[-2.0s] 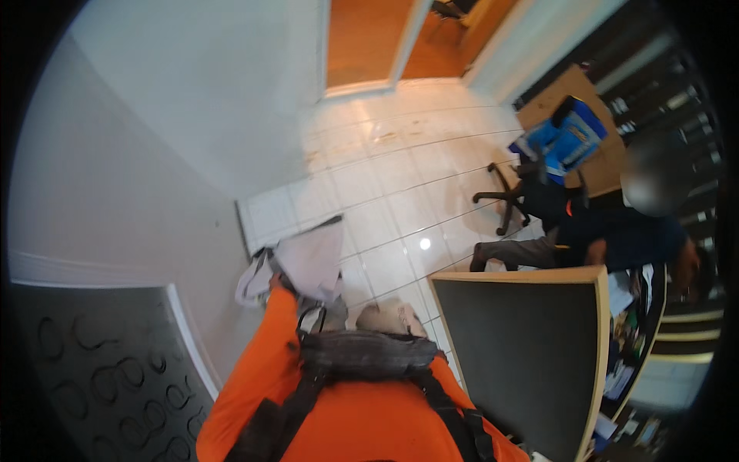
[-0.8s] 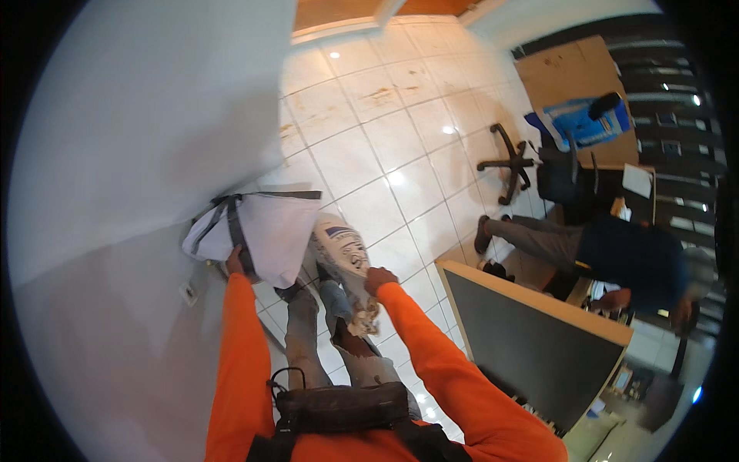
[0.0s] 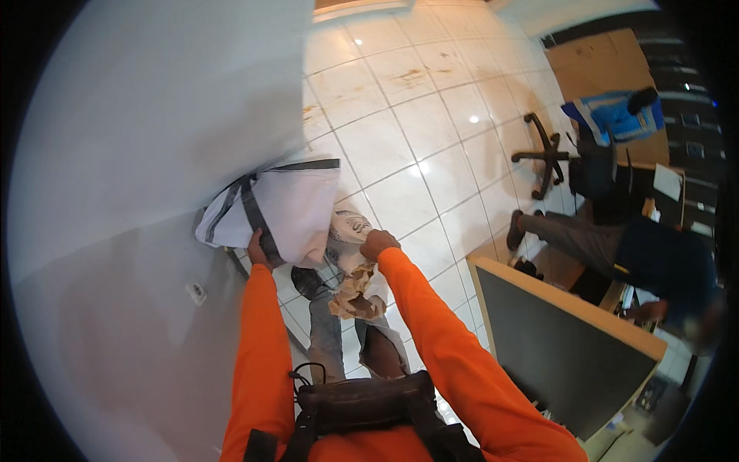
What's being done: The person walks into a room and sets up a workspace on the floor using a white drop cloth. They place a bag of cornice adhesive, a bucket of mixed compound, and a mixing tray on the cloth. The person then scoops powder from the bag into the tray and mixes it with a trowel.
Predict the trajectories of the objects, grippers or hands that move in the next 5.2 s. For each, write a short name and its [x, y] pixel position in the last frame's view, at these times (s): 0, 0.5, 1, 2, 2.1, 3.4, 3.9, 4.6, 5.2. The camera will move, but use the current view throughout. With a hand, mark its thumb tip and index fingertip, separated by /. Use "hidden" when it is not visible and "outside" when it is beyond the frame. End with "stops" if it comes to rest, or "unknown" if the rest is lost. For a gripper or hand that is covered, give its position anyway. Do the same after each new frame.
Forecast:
paper bag of cornice adhesive: [353, 261] [348, 268] [348, 268] [353, 254] [352, 266] [334, 393] [351, 389] [357, 387] [349, 390]
left hand: [259, 228]/[263, 226] [260, 229]/[262, 228] [269, 232]/[258, 248] [347, 274]/[341, 270] [344, 277]/[339, 271] [353, 396]/[349, 398] [367, 400]/[367, 403] [376, 407]/[368, 410] [375, 416]/[351, 433]
right hand: [365, 247]/[372, 245] [351, 245]/[362, 239] [353, 289]/[378, 261] [451, 358]/[455, 353] [449, 355]/[453, 350] [429, 307]/[427, 303] [429, 320]/[427, 315] [390, 284]/[398, 270] [294, 233]/[296, 221]

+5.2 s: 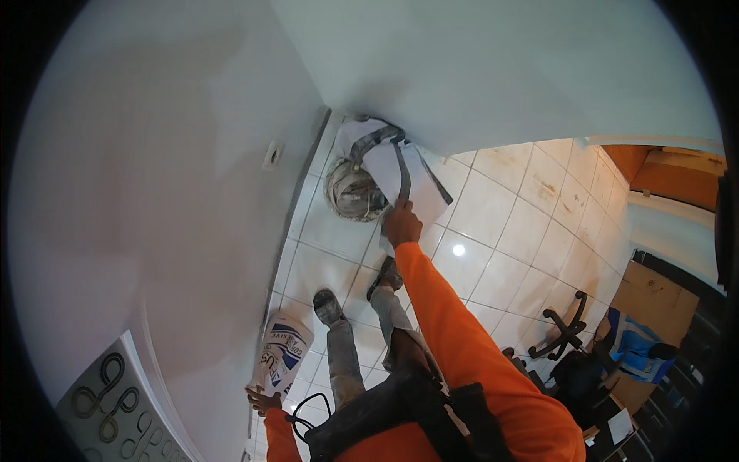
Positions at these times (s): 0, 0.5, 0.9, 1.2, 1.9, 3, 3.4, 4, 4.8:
white drop cloth with black tape strips: [400, 171] [443, 202] [469, 287] [458, 317] [458, 348] [515, 307] [541, 293] [499, 289] [372, 278]
plaster-stained bucket: [354, 191] [354, 191] [353, 186] [346, 184] [396, 206] [487, 154] [494, 161] stops
round mixing tray holding putty knives: hidden [357, 186] [353, 186] [350, 181] [401, 204] [491, 152] [496, 161] [490, 160] [490, 160]
left hand: [277, 394]/[243, 388] [329, 270]/[322, 256] [392, 200]/[376, 184] [358, 188]/[351, 183] [394, 209]/[391, 209] [481, 157]/[478, 157] [487, 169]/[478, 149] [434, 274]/[422, 279] [372, 363]/[362, 350]
right hand: [393, 211]/[403, 204] [463, 229]/[469, 213] [478, 315]/[483, 306] [464, 351]/[468, 344] [457, 383]/[461, 378] [517, 350]/[518, 343] [548, 339]/[546, 334] [524, 340]/[520, 332] [462, 272]/[460, 260]

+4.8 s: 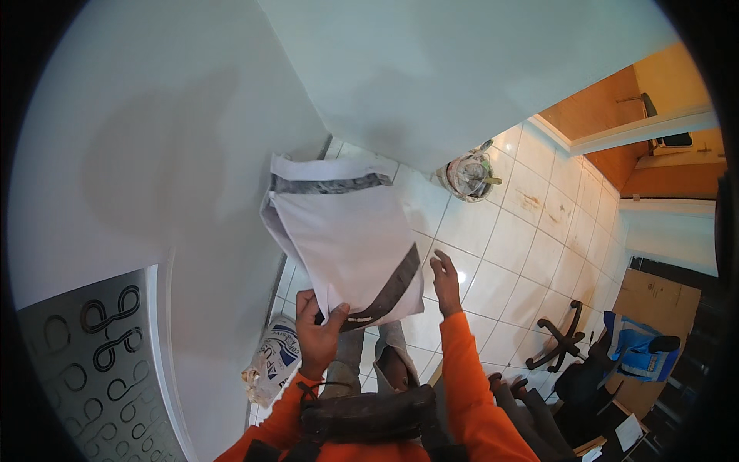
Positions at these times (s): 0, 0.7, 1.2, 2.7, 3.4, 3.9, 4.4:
white drop cloth with black tape strips: [350, 243] [354, 284] [380, 280] [334, 361] [368, 282] [379, 278] [366, 255]
left hand: [345, 308]/[338, 297] [399, 364]/[397, 355] [430, 363]/[427, 350] [313, 411]/[312, 397] [408, 371]/[409, 367] [418, 365]/[421, 363] [398, 348]/[392, 354]
right hand: [434, 260]/[435, 253] [388, 341]/[401, 318] [404, 327]/[413, 321] [424, 222]/[418, 214] [460, 241]/[460, 240] [463, 252]/[468, 252] [471, 264]/[467, 254]

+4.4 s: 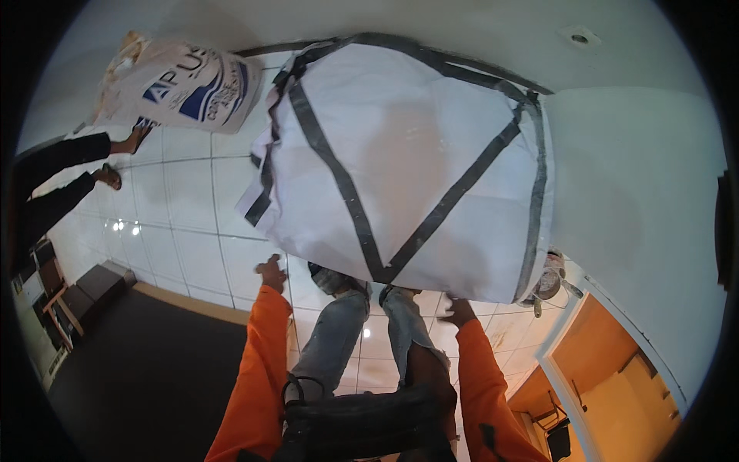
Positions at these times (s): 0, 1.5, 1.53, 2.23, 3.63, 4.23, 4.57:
white drop cloth with black tape strips: [406, 167] [410, 155] [409, 155] [373, 140] [406, 163] stops
paper bag of cornice adhesive: [179, 88] [179, 88] [179, 88] [179, 88] [204, 99] [201, 113] [166, 191]
left hand: [281, 264]/[268, 259] [330, 130]/[309, 105] [325, 131]/[303, 106] [303, 133]/[285, 109] [162, 102]/[165, 70] [162, 146]/[166, 132] [129, 208]/[130, 184]
right hand: [437, 312]/[444, 301] [486, 143]/[505, 134] [487, 143]/[506, 134] [494, 109]/[507, 114] [344, 357]/[354, 353] [338, 396]/[340, 388] [337, 416]/[337, 406]

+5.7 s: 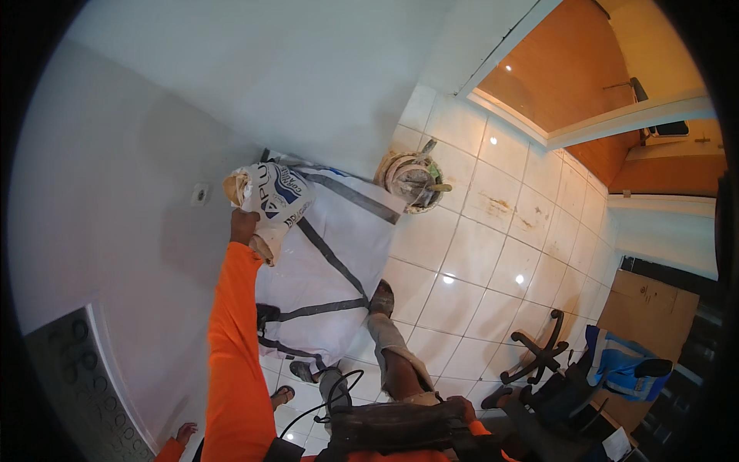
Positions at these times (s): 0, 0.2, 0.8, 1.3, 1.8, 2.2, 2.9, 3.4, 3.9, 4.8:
paper bag of cornice adhesive: [270, 202] [274, 192] [272, 194] [248, 233] [252, 293] [254, 298] [247, 310] stops
plaster-stained bucket: [413, 181] [413, 181] [413, 181] [413, 181] [413, 181] [413, 181] [413, 181] [415, 178] [428, 194] [358, 267]
round mixing tray holding putty knives: [411, 179] [411, 179] [411, 179] [411, 179] [411, 179] [411, 179] [411, 179] [416, 178] [428, 194] [357, 270]
left hand: [255, 212]/[255, 209] [261, 203]/[255, 202] [261, 214]/[250, 221] [216, 251]/[211, 260] [234, 314]/[227, 322] [239, 324]/[227, 318] [384, 437]/[375, 436] [477, 392]/[475, 391] [463, 379]/[460, 380] [425, 366]/[420, 355]
right hand: [448, 399]/[444, 398] [450, 398]/[447, 398] [447, 387]/[443, 385] [476, 399]/[472, 398] [490, 396]/[487, 393] [490, 378]/[485, 375] [438, 214]/[437, 215] [433, 164]/[429, 167] [453, 165]/[456, 177] [386, 226]/[390, 234]

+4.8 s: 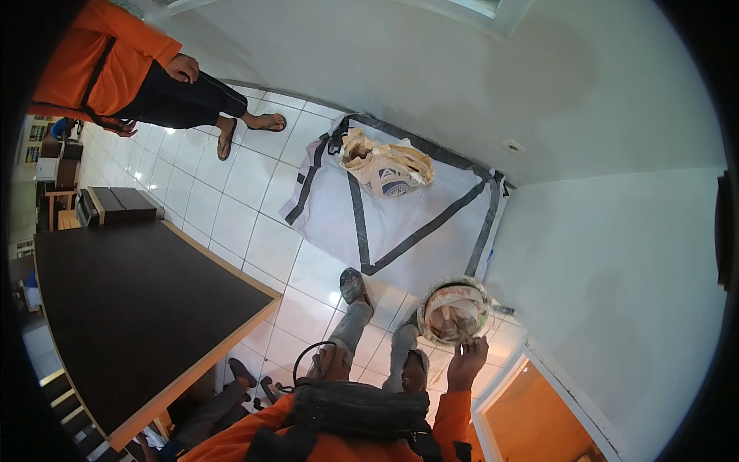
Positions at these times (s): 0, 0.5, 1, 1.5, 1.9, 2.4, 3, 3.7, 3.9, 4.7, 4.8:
plaster-stained bucket: [454, 313] [463, 228] [462, 220] stops
round mixing tray holding putty knives: [454, 314] [461, 230] [461, 221] [465, 218] [464, 215] [456, 206] [448, 198] [409, 214] [408, 227] [394, 229] [396, 228]
left hand: [352, 365]/[354, 355] [412, 383]/[407, 373] [427, 255]/[422, 245] [452, 207]/[450, 191] [451, 202]/[447, 188] [442, 193]/[442, 183] [433, 188]/[432, 180] [387, 210]/[388, 201] [387, 221]/[386, 213] [377, 235]/[376, 231] [378, 233]/[376, 228]
right hand: [486, 338]/[477, 338] [479, 228]/[474, 229] [484, 226]/[481, 229] [496, 225]/[504, 224] [491, 226]/[500, 223] [486, 221]/[488, 223] [487, 217]/[494, 207] [491, 210]/[492, 206] [492, 209]/[495, 206] [497, 203]/[504, 194] [496, 203]/[503, 193]

